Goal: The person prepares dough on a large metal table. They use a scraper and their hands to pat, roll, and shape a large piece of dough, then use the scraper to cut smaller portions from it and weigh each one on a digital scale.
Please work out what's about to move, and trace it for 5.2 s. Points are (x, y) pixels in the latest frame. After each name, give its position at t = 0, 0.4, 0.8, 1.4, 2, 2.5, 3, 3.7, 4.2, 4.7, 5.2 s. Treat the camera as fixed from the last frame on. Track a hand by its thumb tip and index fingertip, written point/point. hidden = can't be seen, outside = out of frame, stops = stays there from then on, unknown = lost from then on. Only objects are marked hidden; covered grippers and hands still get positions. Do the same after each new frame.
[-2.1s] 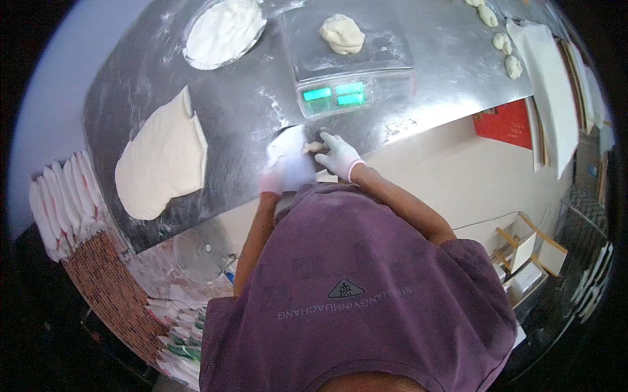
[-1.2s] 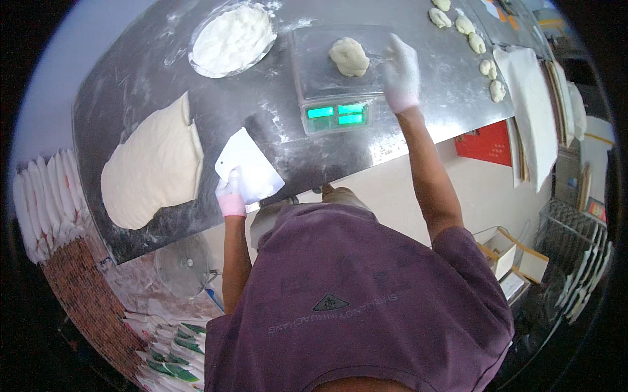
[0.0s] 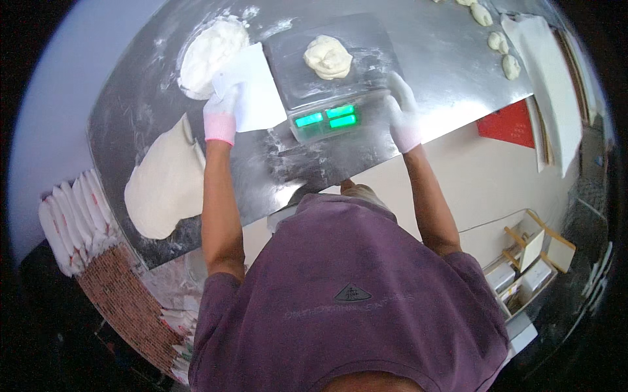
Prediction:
white plastic dough scraper: (251, 88) (203, 167) (206, 133) (272, 144) (287, 138) (279, 78) (320, 56) (226, 163) (224, 181) (249, 149) (245, 83)
lumpy round dough portion: (328, 57) (328, 57) (328, 57) (328, 57) (328, 57) (328, 57) (461, 50) (457, 17) stops
left hand: (222, 86)/(222, 84) (176, 165)/(175, 168) (179, 139)/(179, 141) (248, 147)/(249, 148) (258, 139)/(262, 134) (254, 75)/(260, 72) (284, 58)/(289, 47) (198, 171)/(202, 168) (199, 188)/(203, 183) (219, 150)/(224, 146) (216, 84)/(220, 82)
right hand: (374, 99)/(380, 78) (341, 144)/(332, 137) (306, 139)/(300, 134) (272, 127)/(276, 127) (366, 60)/(362, 52) (350, 85)/(371, 57) (453, 46)/(445, 34) (244, 38)/(244, 17) (238, 64)/(242, 54) (405, 69)/(420, 56) (395, 56)/(404, 50)

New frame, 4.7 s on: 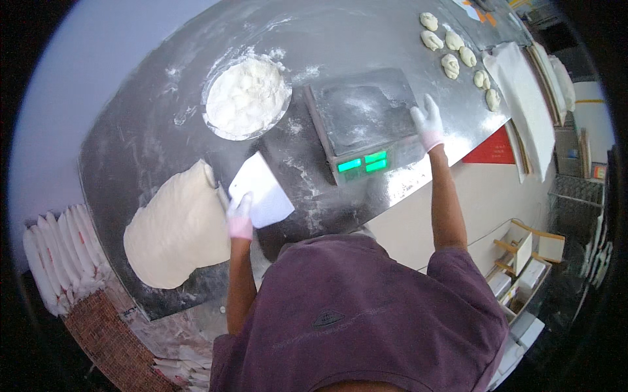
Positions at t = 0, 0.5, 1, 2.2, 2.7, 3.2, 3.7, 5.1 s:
white plastic dough scraper: (261, 191) (253, 124) (311, 141) (224, 163) (224, 180) (242, 219) (229, 213) (324, 169)
oval dough portion: hidden hidden hidden hidden (250, 229) (248, 231) (331, 160) (324, 166)
left hand: (232, 192)/(234, 188) (226, 123)/(227, 121) (279, 147)/(287, 142) (208, 170)/(211, 168) (209, 197)/(210, 191) (227, 223)/(225, 225) (199, 223)/(203, 213) (302, 179)/(289, 176)
right hand: (401, 111)/(412, 97) (389, 98)/(395, 91) (383, 108)/(376, 107) (223, 200)/(224, 184) (270, 233)/(272, 217) (256, 239)/(247, 221) (328, 165)/(324, 139) (342, 198)/(336, 187)

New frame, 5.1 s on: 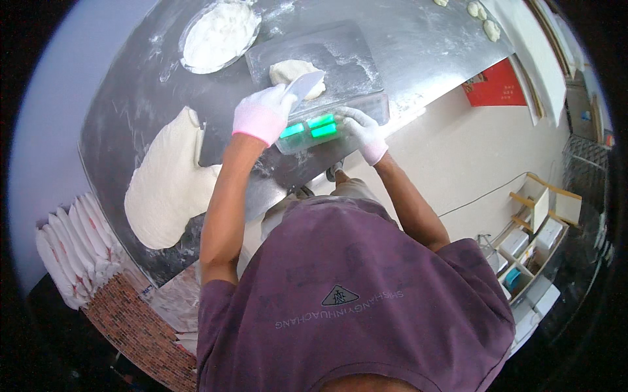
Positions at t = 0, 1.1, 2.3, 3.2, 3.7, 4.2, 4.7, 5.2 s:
white plastic dough scraper: (302, 88) (238, 152) (283, 178) (247, 116) (299, 80) (207, 172) (193, 176) (215, 147)
oval dough portion: (292, 76) (292, 76) (292, 76) (292, 76) (431, 51) (455, 21) stops
oval dough portion: hidden hidden hidden hidden hidden hidden (191, 190) (217, 194)
left hand: (278, 98)/(269, 101) (210, 157)/(213, 155) (264, 181)/(262, 179) (217, 122)/(220, 115) (267, 73)/(269, 70) (180, 173)/(182, 167) (178, 181)/(177, 178) (198, 161)/(200, 154)
right hand: (332, 123)/(325, 115) (298, 156)/(292, 155) (280, 167)/(285, 164) (322, 100)/(335, 72) (425, 48)/(420, 32) (388, 44)/(399, 32) (211, 174)/(206, 156) (251, 196)/(247, 182)

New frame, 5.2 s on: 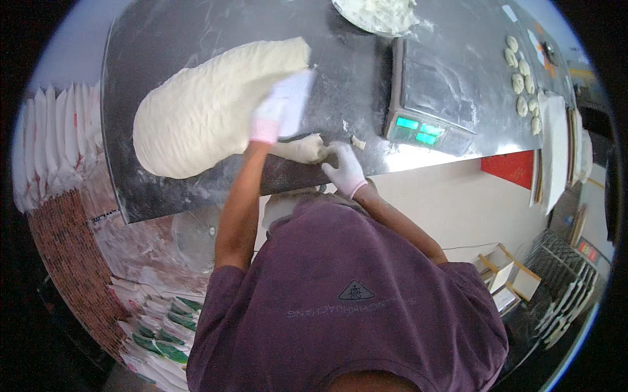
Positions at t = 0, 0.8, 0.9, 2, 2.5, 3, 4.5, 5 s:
white plastic dough scraper: (292, 102) (315, 117) (317, 117) (409, 107) (312, 150) (328, 156) (420, 133) (328, 92)
oval dough portion: (302, 149) (438, 98) (432, 97) (441, 102) (441, 102) (441, 102) (444, 149) (525, 132)
left hand: (268, 107)/(268, 101) (286, 102)/(284, 100) (288, 104)/(287, 102) (402, 95)/(387, 87) (297, 136)/(292, 133) (308, 145)/(308, 141) (403, 117)/(401, 114) (307, 71)/(303, 69)
right hand: (309, 167)/(311, 152) (405, 98)/(415, 76) (399, 96)/(410, 73) (402, 151)/(399, 141) (343, 164)/(338, 156) (335, 146)/(334, 148) (433, 138)/(433, 131) (519, 138)/(518, 142)

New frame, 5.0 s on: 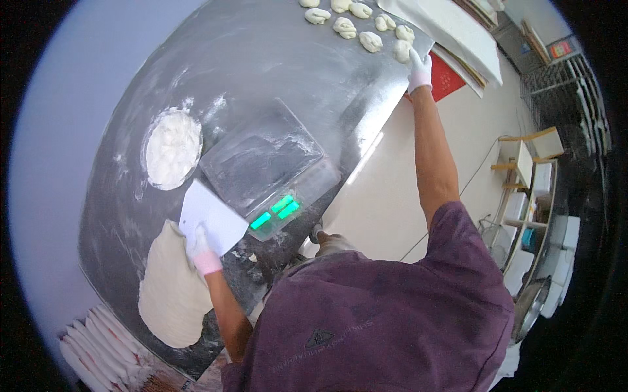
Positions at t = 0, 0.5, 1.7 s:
white plastic dough scraper: (213, 218) (194, 277) (225, 205)
left hand: (186, 225)/(187, 220) (178, 291)/(180, 289) (204, 215)/(207, 211)
right hand: (397, 51)/(404, 52) (264, 141)/(258, 122) (251, 249)/(251, 242)

